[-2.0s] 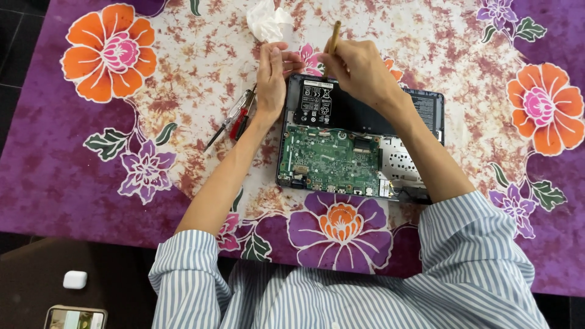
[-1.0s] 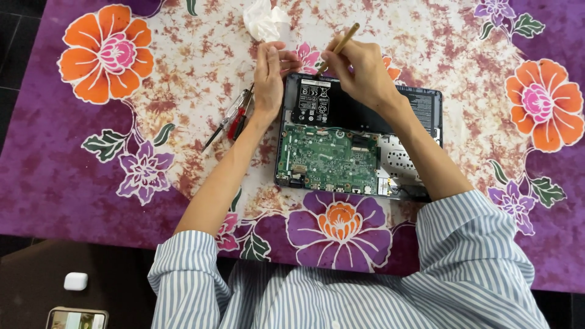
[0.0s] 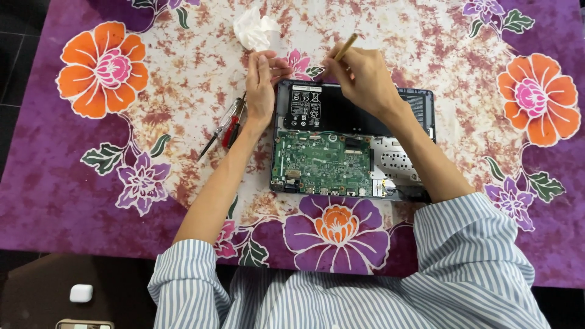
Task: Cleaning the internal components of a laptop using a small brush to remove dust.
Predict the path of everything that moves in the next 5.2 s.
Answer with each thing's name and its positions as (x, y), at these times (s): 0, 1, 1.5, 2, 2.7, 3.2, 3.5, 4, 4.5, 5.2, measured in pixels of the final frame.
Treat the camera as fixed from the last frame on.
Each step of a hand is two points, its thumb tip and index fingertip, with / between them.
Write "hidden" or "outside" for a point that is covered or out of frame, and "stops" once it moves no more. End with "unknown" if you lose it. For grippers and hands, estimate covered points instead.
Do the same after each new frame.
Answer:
small wooden-handled brush: (338, 57) (337, 58) (331, 63) (332, 60) (333, 58) (337, 57) (341, 54) (338, 61) (352, 61) (356, 70)
right hand: (327, 62)/(327, 67) (326, 64)/(325, 67) (323, 62)/(326, 67) (324, 66)/(324, 71) (323, 63)/(323, 67) (327, 63)/(330, 69) (331, 61)/(332, 68) (327, 66)/(330, 72) (343, 65)/(341, 70) (345, 72)/(345, 76)

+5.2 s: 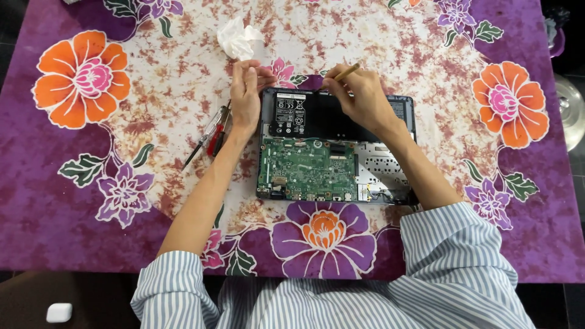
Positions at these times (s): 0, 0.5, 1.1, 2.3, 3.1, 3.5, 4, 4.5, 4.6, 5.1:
small wooden-handled brush: (338, 78) (344, 71) (345, 71) (347, 71) (341, 74) (327, 74) (315, 75) (306, 75) (302, 76) (290, 77)
left hand: (253, 68)/(260, 64) (253, 68)/(260, 64) (252, 68)/(260, 65) (256, 69)/(262, 66) (256, 69)/(263, 66) (256, 68)/(263, 66) (256, 69)/(263, 67) (251, 68)/(261, 65) (250, 68)/(260, 65) (238, 65)/(258, 63)
right hand: (327, 80)/(327, 83) (332, 77)/(332, 81) (335, 74)/(339, 80) (335, 76)/(332, 81) (333, 78)/(328, 79) (318, 78)/(313, 81) (305, 78)/(303, 79) (295, 81)/(292, 81) (291, 79)/(287, 79) (278, 86)/(275, 86)

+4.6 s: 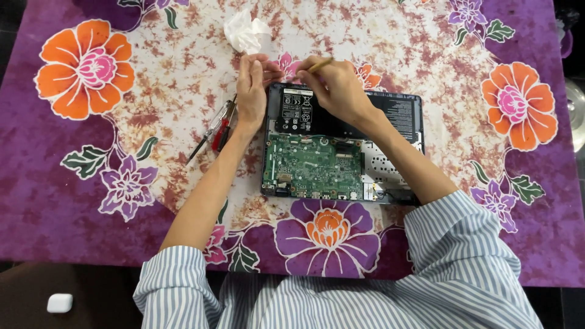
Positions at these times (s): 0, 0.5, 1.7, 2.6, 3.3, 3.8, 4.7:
small wooden-handled brush: (312, 70) (300, 72) (268, 73) (274, 62) (287, 55) (288, 57) (298, 60)
left hand: (257, 60)/(268, 58) (246, 58)/(266, 56) stops
right hand: (301, 74)/(296, 73) (287, 80)/(284, 80) (263, 91)/(275, 95) (270, 73)/(276, 73) (278, 62)/(278, 66) (280, 63)/(285, 64) (291, 64)/(297, 69)

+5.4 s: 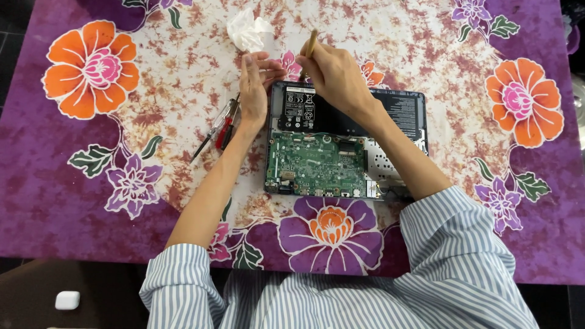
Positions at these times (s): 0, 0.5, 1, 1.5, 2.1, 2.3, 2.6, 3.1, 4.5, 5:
small wooden-handled brush: (307, 56) (312, 57) (322, 63) (322, 59) (324, 62) (323, 61) (322, 60) (322, 61) (339, 65) (343, 67)
right hand: (299, 59)/(304, 65) (305, 62)/(309, 64) (313, 67)/(316, 74) (312, 64)/(314, 71) (317, 66)/(318, 72) (317, 65)/(320, 70) (316, 65)/(320, 69) (316, 63)/(321, 66) (335, 71)/(332, 74) (336, 73)/(332, 78)

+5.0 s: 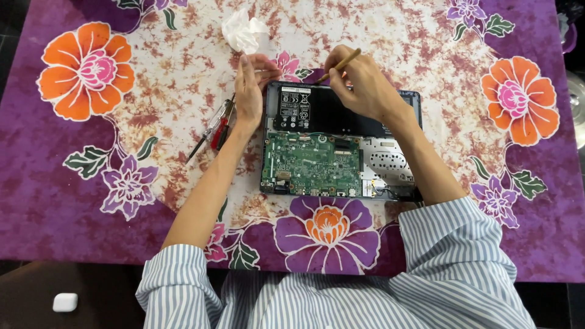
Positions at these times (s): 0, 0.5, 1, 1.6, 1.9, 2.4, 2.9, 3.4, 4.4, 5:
small wooden-handled brush: (338, 67) (342, 66) (344, 67) (341, 67) (345, 64) (357, 67) stops
right hand: (331, 73)/(328, 77) (338, 72)/(336, 77) (339, 75)/(338, 80) (337, 74)/(334, 79) (340, 70)/(338, 76) (348, 74)/(346, 78) (351, 75)/(346, 78) (350, 71)/(345, 75) (356, 71)/(353, 75) (354, 74)/(351, 76)

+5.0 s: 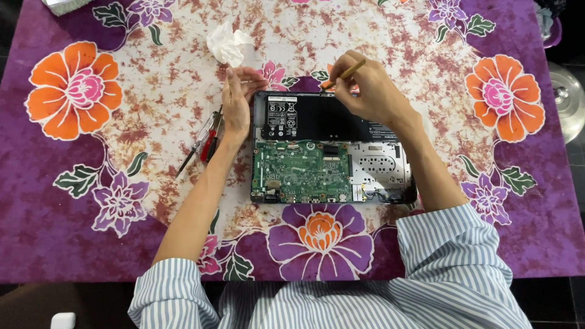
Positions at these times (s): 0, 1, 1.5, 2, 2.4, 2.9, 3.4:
small wooden-handled brush: (344, 76) (342, 77) (351, 73) (354, 71) (353, 70) (352, 71) (359, 68)
left hand: (231, 71)/(256, 72) (233, 71)/(257, 72) (233, 71)/(257, 72) (232, 71)/(257, 72) (232, 71)/(257, 72) (251, 77)/(256, 72) (252, 79)/(256, 72)
right hand: (337, 82)/(334, 85) (335, 84)/(335, 89) (345, 82)/(341, 87) (350, 80)/(347, 83) (346, 77)/(344, 83) (346, 78)/(344, 83) (353, 78)/(351, 82)

